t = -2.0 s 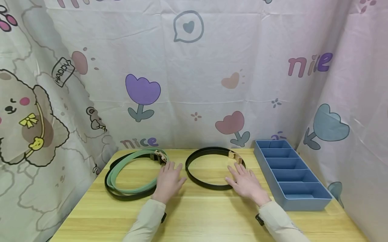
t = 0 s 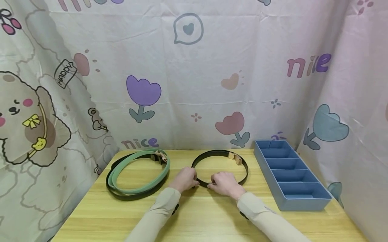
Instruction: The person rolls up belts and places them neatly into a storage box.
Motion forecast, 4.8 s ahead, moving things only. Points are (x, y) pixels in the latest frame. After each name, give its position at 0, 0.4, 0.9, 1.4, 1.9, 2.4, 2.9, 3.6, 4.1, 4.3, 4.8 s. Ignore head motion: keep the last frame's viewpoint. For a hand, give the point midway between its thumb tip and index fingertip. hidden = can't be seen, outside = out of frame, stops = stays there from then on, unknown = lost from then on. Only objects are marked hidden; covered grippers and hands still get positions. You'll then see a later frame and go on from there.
left hand: (192, 186) (191, 190) (189, 194) (192, 210) (196, 201) (198, 203) (200, 204) (201, 203) stops
right hand: (208, 188) (216, 185) (216, 179) (218, 175) (203, 194) (204, 202) (202, 199) stops

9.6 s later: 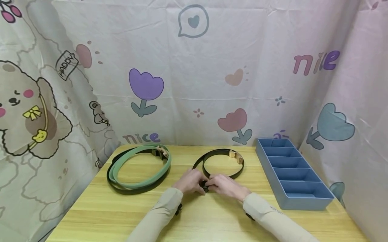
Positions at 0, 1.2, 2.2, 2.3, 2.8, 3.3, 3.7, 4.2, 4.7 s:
left hand: (204, 192) (200, 192) (181, 190) (182, 191) (186, 197) (199, 200) (204, 195) stops
right hand: (202, 191) (203, 181) (240, 174) (231, 175) (233, 178) (211, 182) (206, 190) (205, 194) (205, 194)

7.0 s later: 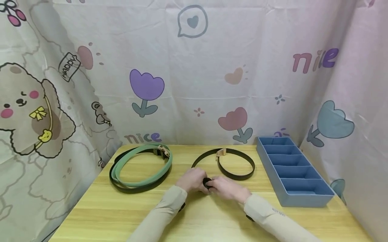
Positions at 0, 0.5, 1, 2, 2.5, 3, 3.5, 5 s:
black belt with gold buckle: (215, 151) (214, 152) (214, 153) (223, 153) (224, 153) (223, 154) stops

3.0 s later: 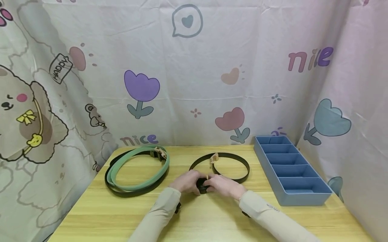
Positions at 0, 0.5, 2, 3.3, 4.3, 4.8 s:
black belt with gold buckle: (221, 155) (220, 156) (220, 157) (216, 150) (210, 145) (211, 145)
left hand: (199, 192) (201, 192) (201, 192) (188, 189) (200, 193) (204, 194)
right hand: (201, 193) (203, 193) (202, 192) (229, 172) (204, 187) (204, 194)

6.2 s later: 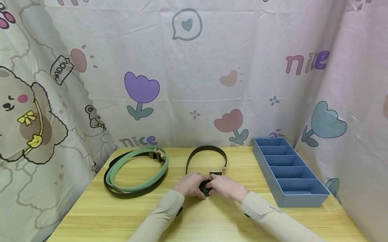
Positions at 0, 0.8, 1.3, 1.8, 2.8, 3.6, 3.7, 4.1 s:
black belt with gold buckle: (208, 148) (206, 148) (205, 149) (204, 149) (202, 153) (202, 155) stops

